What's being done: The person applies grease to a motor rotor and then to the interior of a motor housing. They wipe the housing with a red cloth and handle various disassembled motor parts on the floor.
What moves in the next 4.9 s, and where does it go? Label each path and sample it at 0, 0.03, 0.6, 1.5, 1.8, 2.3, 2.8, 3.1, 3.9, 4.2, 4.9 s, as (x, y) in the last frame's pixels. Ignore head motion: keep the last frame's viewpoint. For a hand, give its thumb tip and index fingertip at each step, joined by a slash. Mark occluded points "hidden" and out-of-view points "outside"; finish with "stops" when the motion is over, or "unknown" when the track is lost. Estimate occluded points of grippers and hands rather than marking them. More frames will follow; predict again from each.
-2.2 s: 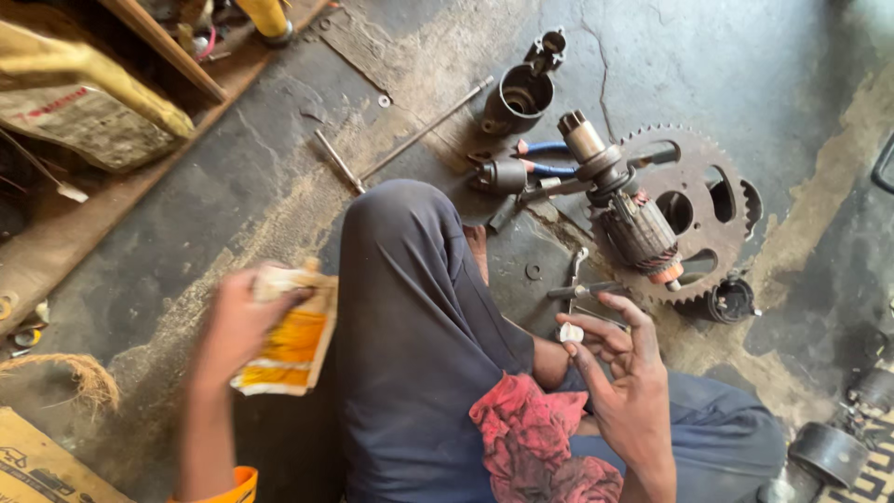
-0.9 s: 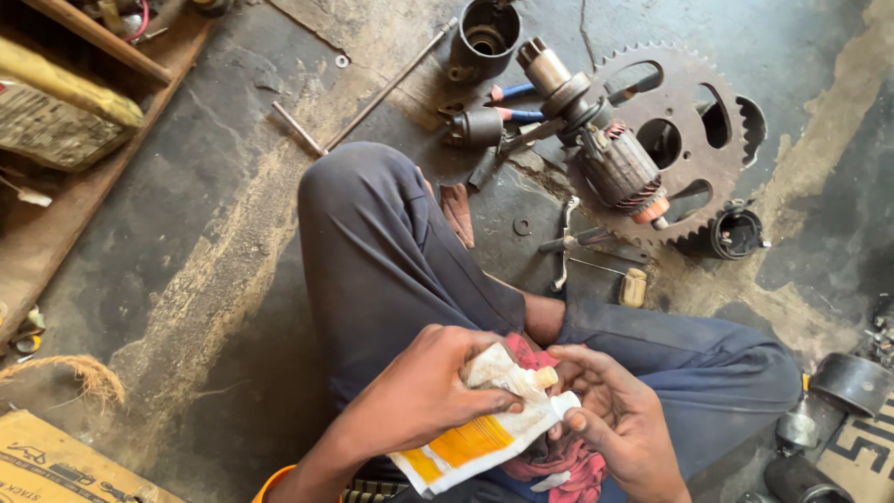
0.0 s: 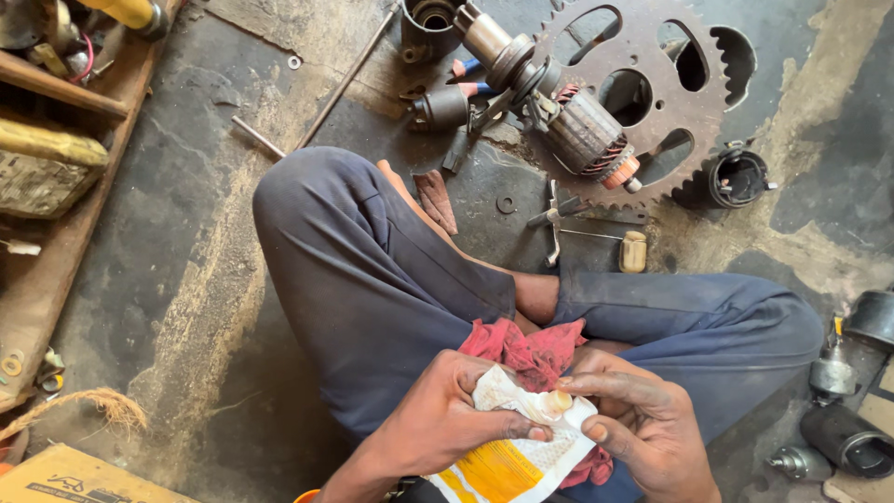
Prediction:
white and yellow grease pouch: (510, 447) (510, 447) (514, 444) (531, 444) (535, 452) (531, 451) (525, 447) (523, 445) (513, 458) (500, 461) (515, 475)
small white screw cap: (571, 397) (571, 397) (583, 402) (585, 393) (585, 396) (590, 399) (586, 394) (585, 389) (590, 394) (576, 413) (591, 433)
left hand: (533, 431)/(545, 422) (533, 431)/(545, 422) (533, 430)/(550, 420) (558, 425)/(565, 410) (547, 434)/(564, 433) (542, 418)/(556, 433) (542, 413)/(551, 426) (542, 410)/(554, 419) (545, 425)/(552, 419) (544, 425)/(537, 423) (554, 446)/(547, 441)
right hand: (590, 424)/(567, 388) (590, 424)/(567, 387) (593, 421)/(562, 384) (605, 400)/(563, 371) (607, 401)/(562, 378) (608, 410)/(568, 384) (603, 407)/(566, 374) (599, 402)/(565, 369) (597, 420)/(608, 316) (579, 430)/(578, 333) (602, 471)/(627, 339)

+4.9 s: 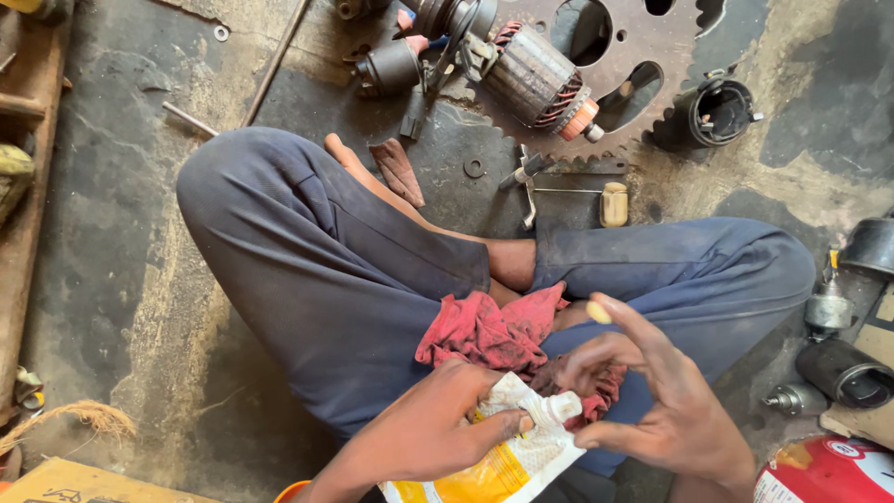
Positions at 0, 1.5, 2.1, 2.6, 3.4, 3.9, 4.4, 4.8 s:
white and yellow grease pouch: (489, 454) (502, 398) (462, 422) outside hidden hidden hidden hidden
grey metal motor housing: (358, 7) (358, 7) (358, 7) (358, 7) (358, 7) (358, 7) outside hidden
left hand: (527, 423)/(523, 415) (502, 420)/(495, 398) (490, 456)/(488, 449) outside (200, 90)/outside outside outside outside
right hand: (580, 443)/(600, 305) (531, 376)/(601, 314) (517, 383)/(539, 358) (625, 320)/(650, 223) (672, 211)/(669, 170) (727, 205)/(694, 160) (743, 215)/(682, 174) (727, 205)/(670, 171)

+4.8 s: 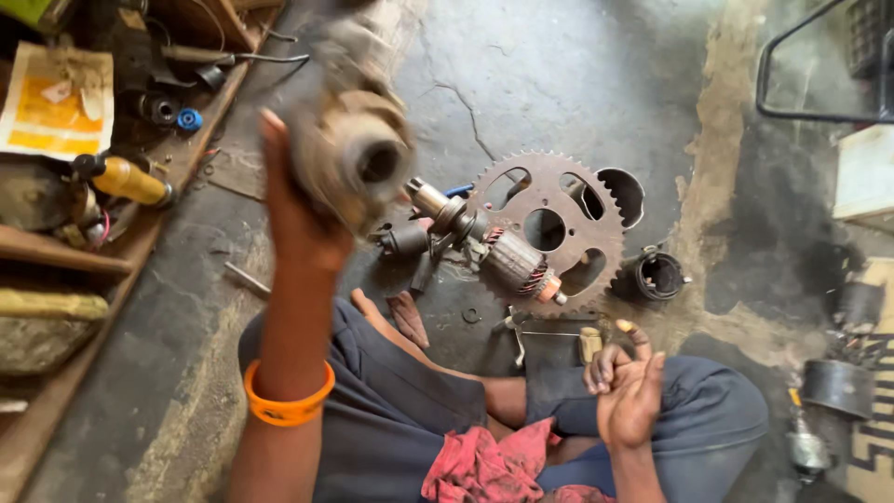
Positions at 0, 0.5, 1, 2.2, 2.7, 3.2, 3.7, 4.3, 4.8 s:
grey metal motor housing: (352, 142) (486, 242) (494, 254) (460, 217) (426, 194) (417, 193) (405, 205) (410, 206) (399, 207)
left hand: (260, 131)/(323, 108) (433, 238)/(479, 198) (447, 253)/(484, 204) (388, 210)/(453, 178) (350, 179)/(417, 159) (357, 184)/(420, 161) (349, 190)/(415, 162) (357, 189)/(412, 156) (342, 195)/(392, 155)
right hand: (668, 355)/(622, 327) outside/(591, 364) (485, 414)/(530, 316) (431, 366)/(469, 324) (398, 359)/(416, 265) (397, 351)/(452, 257) (384, 382)/(414, 293) (391, 337)/(438, 320) (367, 383)/(416, 269)

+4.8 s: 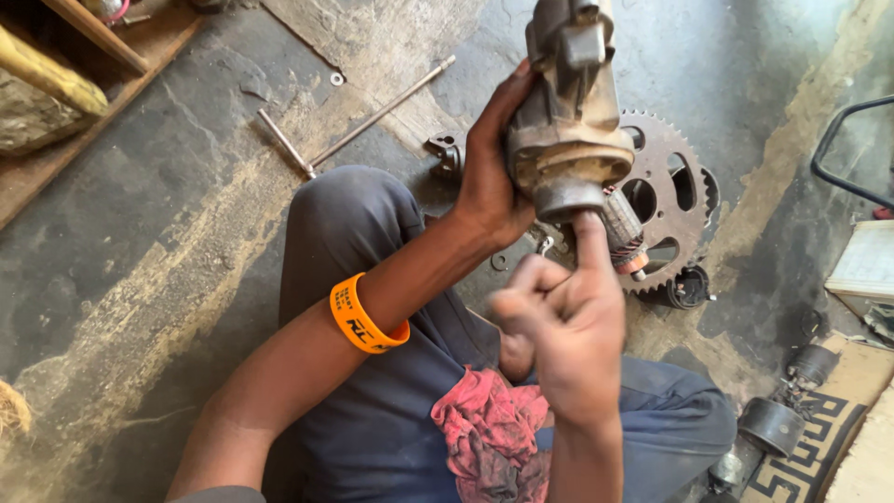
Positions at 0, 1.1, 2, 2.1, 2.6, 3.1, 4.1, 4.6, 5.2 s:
grey metal motor housing: (566, 119) (534, 102) (581, 115) (580, 121) (564, 101) (566, 100) (555, 85) (552, 66) (550, 68)
left hand: (517, 78)/(573, 60) (455, 67)/(533, 56) (510, 72)/(626, 93) (515, 81)/(627, 102) (509, 75)/(591, 78) (504, 73)/(609, 80) (475, 80)/(593, 109) (469, 68)/(585, 77) (481, 58)/(569, 51)
right hand: (503, 287)/(558, 191) (515, 276)/(563, 193) (534, 274)/(615, 165) (544, 276)/(617, 171) (541, 229)/(581, 180) (525, 241)/(580, 153) (439, 216)/(544, 140) (597, 214)/(565, 99) (544, 265)/(592, 172)

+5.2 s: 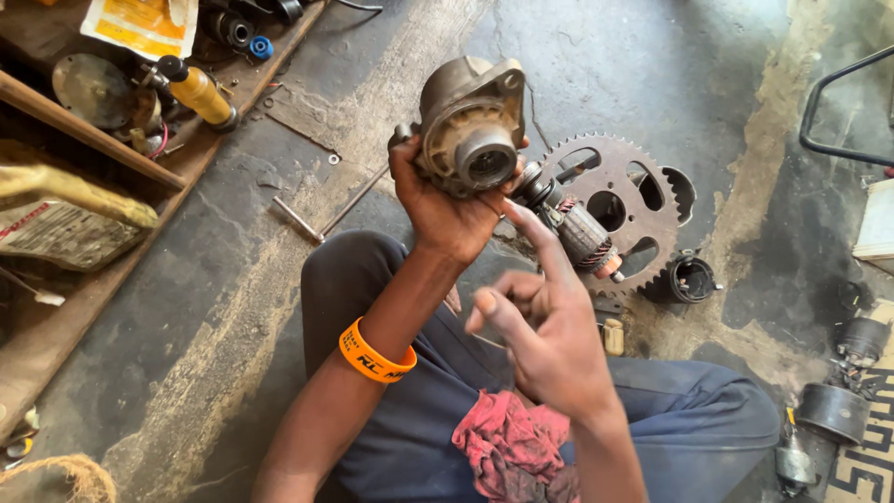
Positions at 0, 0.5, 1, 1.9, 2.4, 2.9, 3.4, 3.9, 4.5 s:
grey metal motor housing: (468, 126) (482, 131) (474, 124) (496, 145) (492, 146) (490, 144) (496, 133) (510, 135) (505, 134)
left hand: (406, 135)/(482, 108) (427, 134)/(470, 120) (403, 126)/(498, 115) (467, 144)/(515, 135) (469, 142)/(505, 130) (484, 135)/(516, 134) (494, 141)/(513, 137) (489, 159)/(501, 136) (435, 134)/(532, 120)
right hand: (484, 296)/(516, 206) (462, 271)/(500, 185) (487, 303)/(544, 191) (579, 264)/(598, 196) (589, 221)/(552, 182) (614, 219)/(574, 163) (603, 243)/(584, 162) (566, 308)/(552, 189) (527, 364)/(532, 216)

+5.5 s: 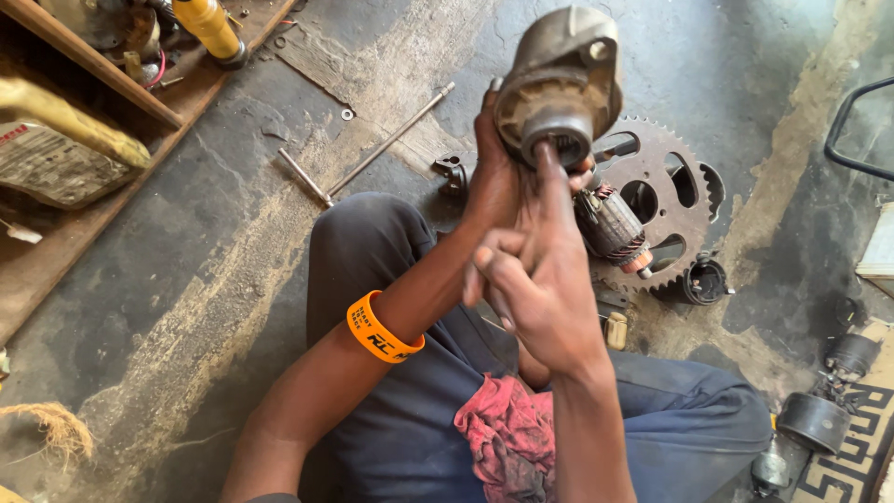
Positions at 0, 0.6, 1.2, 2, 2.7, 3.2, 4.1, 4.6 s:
grey metal motor housing: (559, 87) (550, 92) (532, 94) (624, 163) (621, 128) (613, 123) (596, 129) (613, 129)
left hand: (486, 99)/(565, 108) (487, 99)/(581, 98) (466, 98)/(581, 99) (566, 119)/(626, 140) (560, 120)/(609, 108) (538, 102)/(616, 112) (564, 121)/(567, 104) (577, 152)/(564, 90)
right hand: (490, 249)/(545, 140) (551, 239)/(538, 123) (578, 190)/(735, 94) (628, 223)/(656, 7) (518, 300)/(581, 237) (493, 247)/(586, 161) (572, 290)/(611, 213) (529, 267)/(582, 194)

